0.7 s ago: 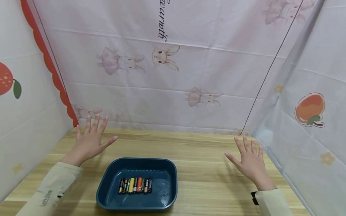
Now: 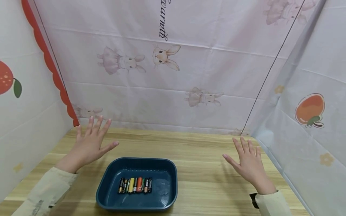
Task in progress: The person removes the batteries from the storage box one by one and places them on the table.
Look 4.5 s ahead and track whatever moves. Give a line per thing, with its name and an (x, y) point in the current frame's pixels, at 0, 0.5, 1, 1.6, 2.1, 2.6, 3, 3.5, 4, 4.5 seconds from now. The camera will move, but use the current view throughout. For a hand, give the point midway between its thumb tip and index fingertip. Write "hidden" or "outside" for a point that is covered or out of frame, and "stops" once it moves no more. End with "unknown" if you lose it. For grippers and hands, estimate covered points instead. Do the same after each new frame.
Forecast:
left hand: (112, 131) (116, 133) (119, 140) (118, 147) (114, 155) (111, 164) stops

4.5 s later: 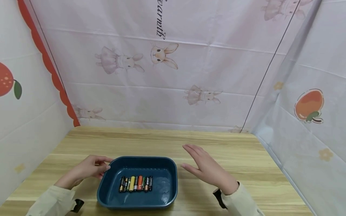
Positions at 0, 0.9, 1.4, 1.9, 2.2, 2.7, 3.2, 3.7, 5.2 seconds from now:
black battery: (150, 184) (150, 184) (150, 184) (150, 184) hidden hidden hidden hidden (184, 168)
right hand: (180, 155) (151, 156) (143, 168) (148, 181) (146, 186) (146, 185) (145, 184) (142, 180) (181, 168)

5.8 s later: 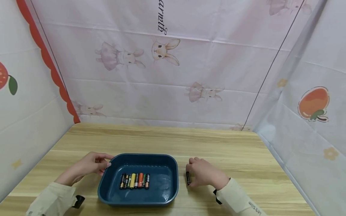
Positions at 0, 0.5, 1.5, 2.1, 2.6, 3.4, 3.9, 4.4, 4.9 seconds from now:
right hand: (187, 180) (186, 182) (185, 183) (186, 182) (186, 173) (156, 154) (143, 164) (144, 179) (145, 183)

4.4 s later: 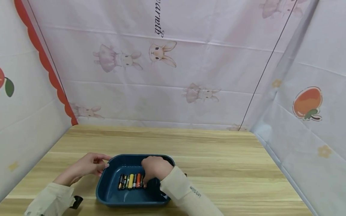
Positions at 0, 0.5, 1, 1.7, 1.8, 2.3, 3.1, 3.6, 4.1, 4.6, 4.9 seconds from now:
black and copper battery: (145, 182) hidden hidden (143, 172) (143, 170) (150, 161) (185, 165) (191, 175) (190, 179) stops
right hand: (142, 179) (143, 183) (143, 184) (139, 174) (140, 172) (148, 163) (183, 166) (190, 176) (189, 181) stops

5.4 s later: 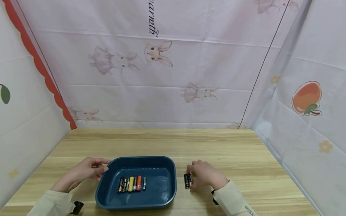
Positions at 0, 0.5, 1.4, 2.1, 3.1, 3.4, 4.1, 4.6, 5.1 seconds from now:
thin green battery: (144, 184) (144, 184) (144, 184) (144, 184) hidden hidden hidden hidden (141, 171)
right hand: (187, 182) (188, 183) (167, 160) (141, 164) (140, 182) (140, 182) (141, 182) (139, 179) (137, 174)

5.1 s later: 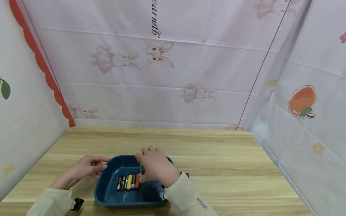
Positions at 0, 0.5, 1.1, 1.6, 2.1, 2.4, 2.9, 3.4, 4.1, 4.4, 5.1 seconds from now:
thin green battery: (141, 169) (150, 162) (174, 157) (189, 163) (194, 176) (192, 178) stops
right hand: (137, 172) (147, 164) (170, 159) (186, 164) (191, 177) (190, 179) (191, 180) (191, 181) (191, 181) (189, 170) (163, 153)

